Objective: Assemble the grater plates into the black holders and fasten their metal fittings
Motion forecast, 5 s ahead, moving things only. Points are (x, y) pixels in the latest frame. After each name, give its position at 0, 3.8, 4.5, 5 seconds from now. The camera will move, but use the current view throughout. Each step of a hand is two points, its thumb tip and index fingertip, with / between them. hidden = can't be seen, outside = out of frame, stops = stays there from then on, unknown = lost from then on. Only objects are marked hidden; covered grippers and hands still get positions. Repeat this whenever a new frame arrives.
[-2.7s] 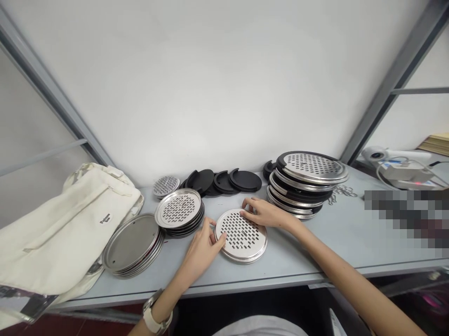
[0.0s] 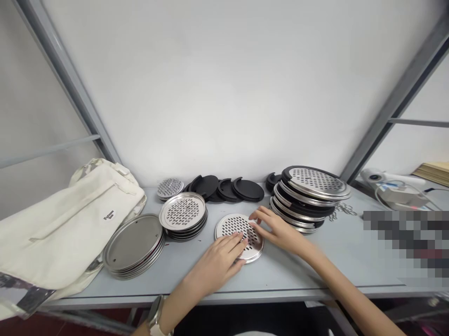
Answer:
perforated steel grater plate: (239, 236) (255, 234) (301, 242) (269, 250)
round metal base tray: hidden hidden (303, 244) (270, 253)
black plastic holder: (206, 186) hidden (230, 250) (229, 247)
right hand: (254, 224)/(250, 223) (264, 218)/(267, 227) (316, 222)/(310, 215) (289, 231)/(284, 225)

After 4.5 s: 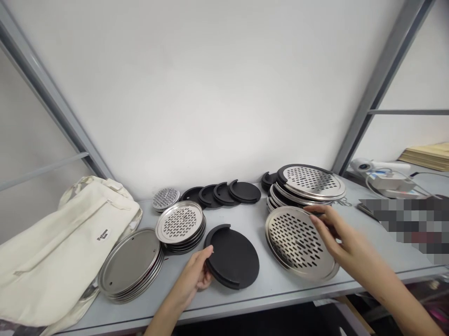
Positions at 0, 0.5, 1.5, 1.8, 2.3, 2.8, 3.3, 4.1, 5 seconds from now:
perforated steel grater plate: (300, 242) (271, 253) (251, 251) (248, 250) (247, 249) (243, 248) (241, 247) (240, 245) (239, 241)
round metal base tray: (298, 246) (271, 259) hidden hidden hidden hidden hidden hidden hidden
black plastic holder: (232, 257) (230, 254) (238, 256) (240, 255) (240, 254) (238, 252) (237, 250) (236, 249) (235, 245)
left hand: (211, 245)/(213, 256) (216, 250)/(212, 242) (218, 255)/(218, 245) (219, 256)/(220, 245) (220, 258)/(220, 246) (216, 255)/(215, 238) (216, 256)/(215, 239) (217, 255)/(212, 238) (223, 262)/(228, 249)
right hand: (312, 220)/(306, 213) (288, 231)/(282, 226) (268, 276)/(268, 238) (260, 276)/(265, 242) (257, 275)/(265, 243) (265, 270)/(263, 248) (260, 267)/(265, 249) (261, 261)/(261, 238) (341, 210)/(344, 214)

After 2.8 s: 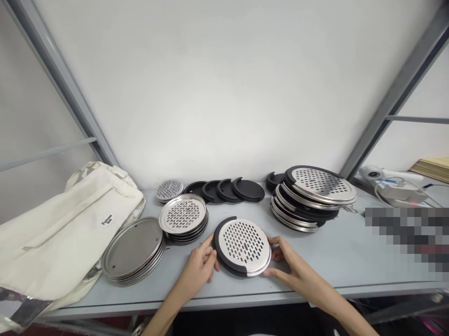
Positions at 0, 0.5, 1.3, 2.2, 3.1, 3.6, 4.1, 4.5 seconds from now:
left hand: (218, 249)/(216, 232) (217, 249)/(216, 234) (219, 249)/(213, 232) (224, 256)/(229, 244) stops
right hand: (266, 267)/(265, 246) (261, 264)/(267, 247) (262, 258)/(263, 236) (346, 215)/(348, 219) (346, 219)/(342, 220) (345, 227)/(354, 232) (347, 206)/(344, 205) (338, 206)/(341, 210)

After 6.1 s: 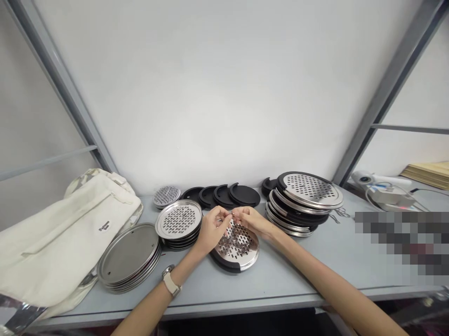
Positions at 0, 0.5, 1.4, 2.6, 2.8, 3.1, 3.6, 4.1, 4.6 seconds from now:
right hand: (234, 214)/(236, 221) (235, 218)/(237, 223) (236, 221)/(236, 223) stops

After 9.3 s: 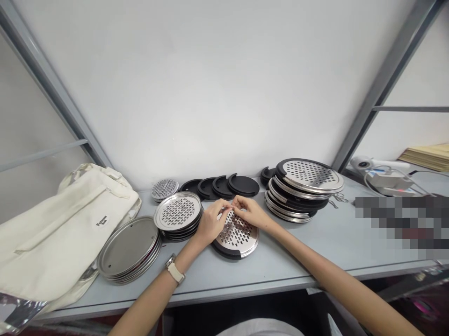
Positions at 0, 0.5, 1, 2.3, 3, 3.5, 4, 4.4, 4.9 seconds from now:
perforated steel grater plate: (236, 233) (236, 233) (236, 233) (236, 233) (236, 233) (236, 233) (236, 233) (239, 230) (234, 220)
black plastic holder: (232, 236) (232, 236) (232, 236) (232, 236) (232, 236) (232, 236) (232, 235) (235, 233) (228, 225)
small metal hook: (232, 205) (230, 206) (232, 207) (231, 207) (230, 206) (229, 206) (240, 199) (243, 199) (245, 188)
left hand: (229, 208)/(231, 209) (228, 208)/(230, 207) (228, 209)/(230, 209) (229, 209)/(230, 208) (225, 205)/(225, 204) (225, 206)/(227, 204) (251, 266)/(255, 229) (247, 254)/(252, 219) (238, 224)/(232, 193)
right hand: (232, 207)/(234, 210) (233, 210)/(240, 216) (233, 213)/(237, 215) (233, 212)/(234, 219) (231, 212)/(236, 215) (229, 210)/(228, 212) (240, 198)/(244, 208) (241, 197)/(246, 207) (246, 187)/(251, 197)

